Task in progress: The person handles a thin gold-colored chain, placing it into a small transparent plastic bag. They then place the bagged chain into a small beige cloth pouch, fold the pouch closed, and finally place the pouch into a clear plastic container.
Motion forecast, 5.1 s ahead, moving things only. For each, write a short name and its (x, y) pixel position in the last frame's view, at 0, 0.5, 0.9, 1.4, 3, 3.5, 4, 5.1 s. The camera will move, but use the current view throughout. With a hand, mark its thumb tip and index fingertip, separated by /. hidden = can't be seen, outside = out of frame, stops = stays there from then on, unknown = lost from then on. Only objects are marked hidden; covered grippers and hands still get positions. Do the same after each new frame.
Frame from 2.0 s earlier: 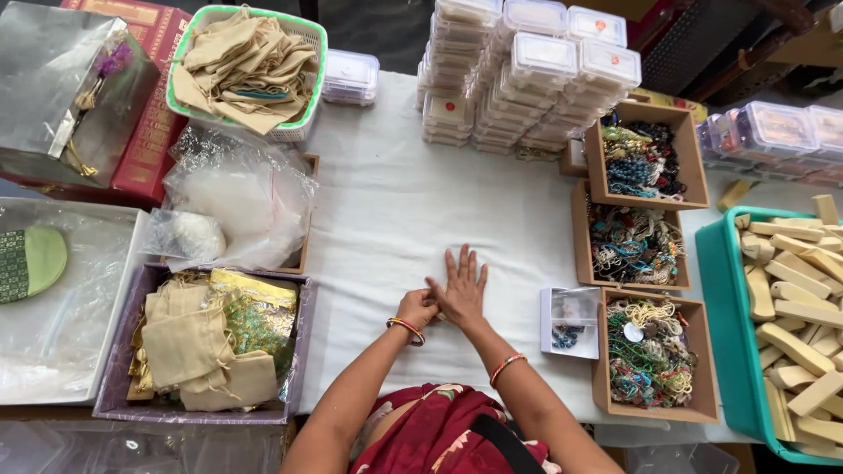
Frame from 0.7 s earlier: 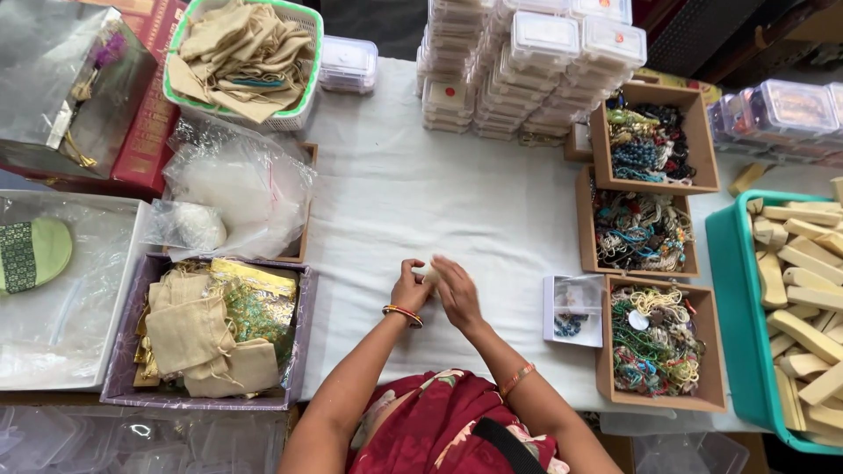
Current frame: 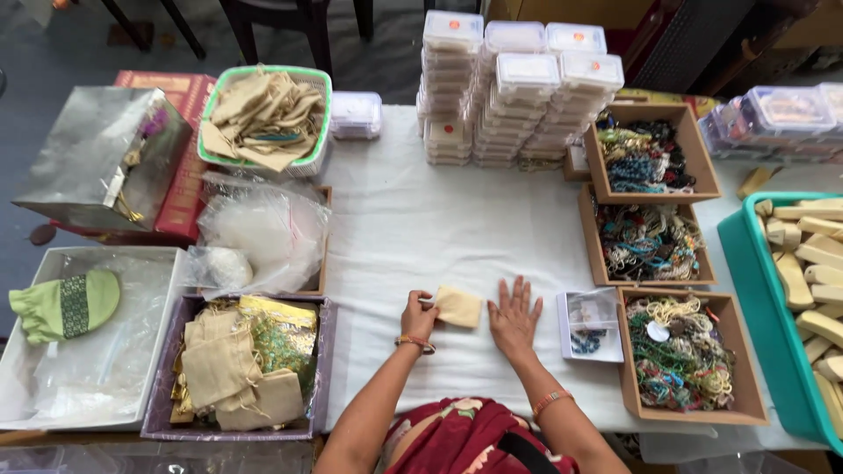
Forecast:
small beige cloth pouch: (458, 307) (455, 288) (465, 300) (454, 295) (480, 298) (476, 298) (475, 301) (483, 295)
left hand: (439, 309)/(430, 294) (477, 322)/(477, 308) (468, 301)/(461, 270) (463, 311)/(450, 281) (107, 468)/outside unknown
right hand: (487, 301)/(501, 277) (475, 291)/(459, 294) (468, 296)/(459, 295) (464, 298)/(454, 297) (495, 303)/(486, 290) (492, 303)/(483, 290) (491, 306)/(482, 294) (497, 302)/(490, 291)

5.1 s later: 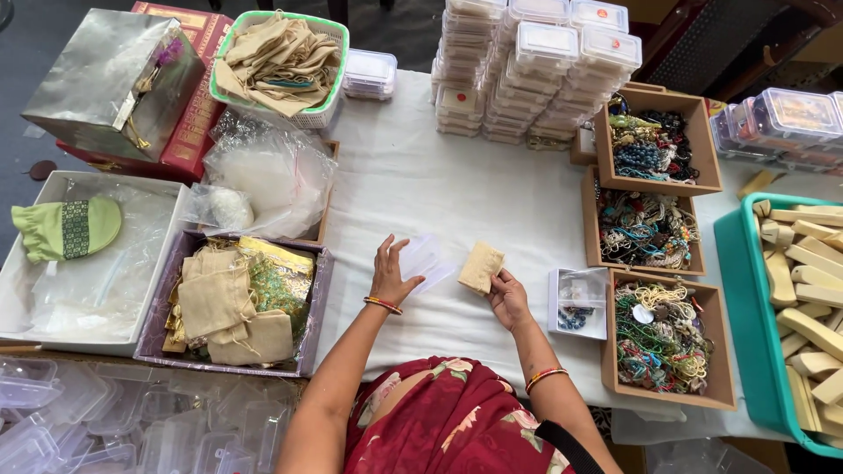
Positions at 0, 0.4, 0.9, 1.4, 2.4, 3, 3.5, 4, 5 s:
small beige cloth pouch: (481, 266) (482, 270) (486, 269) (484, 249) (443, 274) (435, 274) (434, 264) (434, 261) (431, 278)
clear plastic container with hinged lid: (424, 265) (422, 266) (454, 280) (441, 268) (434, 261) stops
left hand: (422, 277)/(404, 241) (436, 280)/(397, 254) (452, 302)/(446, 268) (434, 293)/(426, 246) (431, 289)/(428, 284) (424, 291)/(425, 282) (418, 255)/(413, 256) (420, 261)/(417, 253) (435, 280)/(428, 276)
right hand: (494, 274)/(488, 263) (495, 275)/(488, 264) (497, 275)/(491, 264) (497, 259)/(493, 248) (447, 295)/(441, 284) (445, 293)/(443, 277) (444, 276)/(455, 251) (443, 301)/(440, 280) (440, 272)/(443, 269)

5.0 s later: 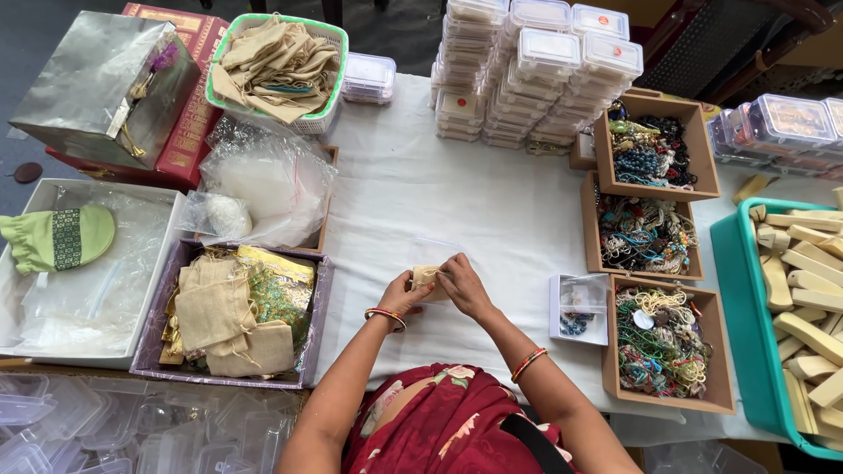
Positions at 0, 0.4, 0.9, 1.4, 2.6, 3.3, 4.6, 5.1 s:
small beige cloth pouch: (429, 282) (433, 283) (432, 284) (420, 277) (432, 278) (437, 284) (450, 145) (453, 91)
clear plastic container with hinged lid: (433, 265) (433, 265) (433, 265) (433, 265) (434, 269) (437, 281) (449, 143) (453, 88)
left hand: (434, 284)/(426, 279) (434, 287)/(428, 281) (432, 286)/(426, 286) (433, 308)/(430, 300) (426, 303)/(418, 294) (432, 305)/(427, 289) (426, 312)/(421, 279) (425, 296)/(424, 291)
right hand: (438, 275)/(442, 272) (444, 278)/(446, 274) (433, 277)/(437, 270) (431, 281)/(429, 278) (435, 307)/(436, 294) (453, 297)/(452, 287) (459, 176)/(466, 156) (465, 109)/(463, 97)

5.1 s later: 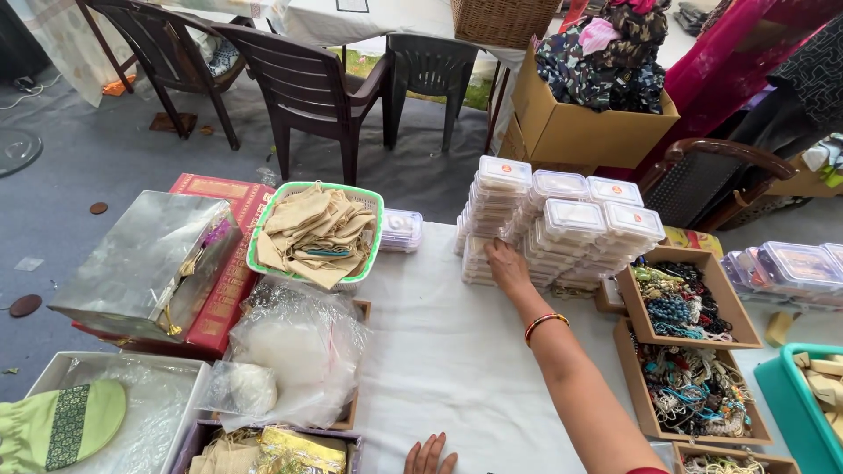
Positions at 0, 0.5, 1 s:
small beige cloth pouch: (481, 249) (500, 249) (500, 249)
clear plastic container with hinged lid: (481, 248) (500, 248) (500, 248)
left hand: (457, 462)/(455, 453) outside/(449, 444) outside/(444, 446)
right hand: (490, 260)/(488, 249) (475, 393)/(476, 372) outside

